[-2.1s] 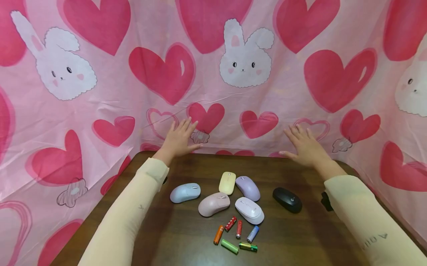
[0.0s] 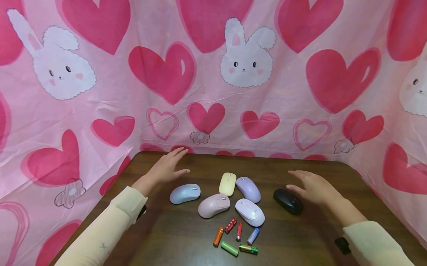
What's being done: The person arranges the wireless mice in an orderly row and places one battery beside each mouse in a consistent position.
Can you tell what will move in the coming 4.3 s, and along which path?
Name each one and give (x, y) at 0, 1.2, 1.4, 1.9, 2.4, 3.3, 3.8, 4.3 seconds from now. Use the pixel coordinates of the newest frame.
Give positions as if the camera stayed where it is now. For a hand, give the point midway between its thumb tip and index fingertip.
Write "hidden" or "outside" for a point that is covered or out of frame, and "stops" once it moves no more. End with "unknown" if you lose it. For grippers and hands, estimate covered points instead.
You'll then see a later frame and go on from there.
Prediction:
light blue wireless mouse: (185, 194) (185, 194) (185, 193) (186, 193) (186, 193) (185, 187) (181, 180) (176, 176)
left hand: (187, 162) (184, 188) (184, 191) (183, 195) (183, 196) (181, 191) (177, 185) (172, 181)
right hand: (290, 182) (291, 201) (291, 202) (292, 204) stops

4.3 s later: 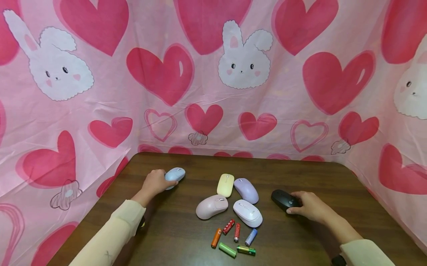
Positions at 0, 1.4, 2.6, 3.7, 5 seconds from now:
left hand: (170, 183) (170, 180) (170, 181) (178, 180) (208, 207)

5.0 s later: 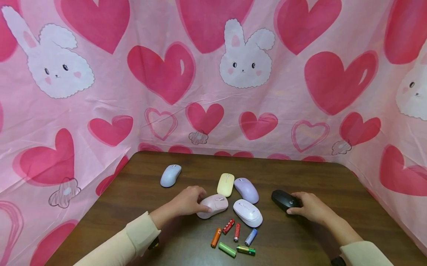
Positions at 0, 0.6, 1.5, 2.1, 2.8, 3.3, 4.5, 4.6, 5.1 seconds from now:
pink wireless mouse: (212, 205) (213, 205) (213, 204) (209, 195) (201, 184) (196, 179) stops
left hand: (208, 206) (209, 211) (208, 212) (205, 202) (198, 191) (194, 188) (194, 184) stops

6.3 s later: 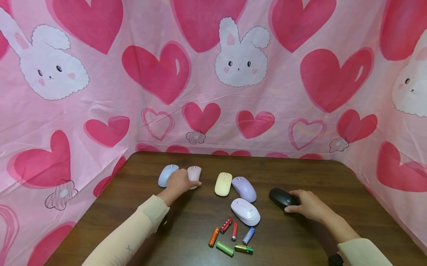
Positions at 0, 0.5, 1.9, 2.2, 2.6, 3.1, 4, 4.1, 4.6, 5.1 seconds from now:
left hand: (192, 183) (193, 181) (219, 190) (222, 193) (223, 194) (222, 193) (222, 187) stops

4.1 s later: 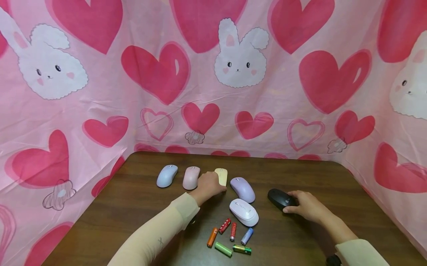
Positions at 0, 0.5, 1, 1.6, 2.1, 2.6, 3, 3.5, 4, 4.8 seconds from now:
left hand: (221, 187) (221, 187) (221, 188) (217, 188) (208, 185) (192, 177) (178, 176) (169, 175) (164, 178) (162, 181)
right hand: (287, 205) (287, 204) (287, 205) (287, 205) (287, 205) (287, 205) (286, 204) (286, 202) (280, 191) (256, 189)

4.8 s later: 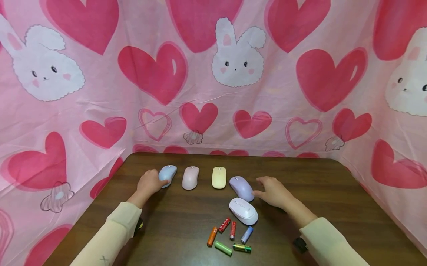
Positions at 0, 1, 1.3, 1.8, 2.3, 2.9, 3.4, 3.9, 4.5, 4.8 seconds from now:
purple wireless mouse: (242, 188) (242, 188) (242, 188) (241, 186) (242, 181) stops
right hand: (255, 188) (245, 193) (245, 194) (243, 194) (244, 187) (243, 182) (243, 180) (243, 182) (254, 187) (264, 186)

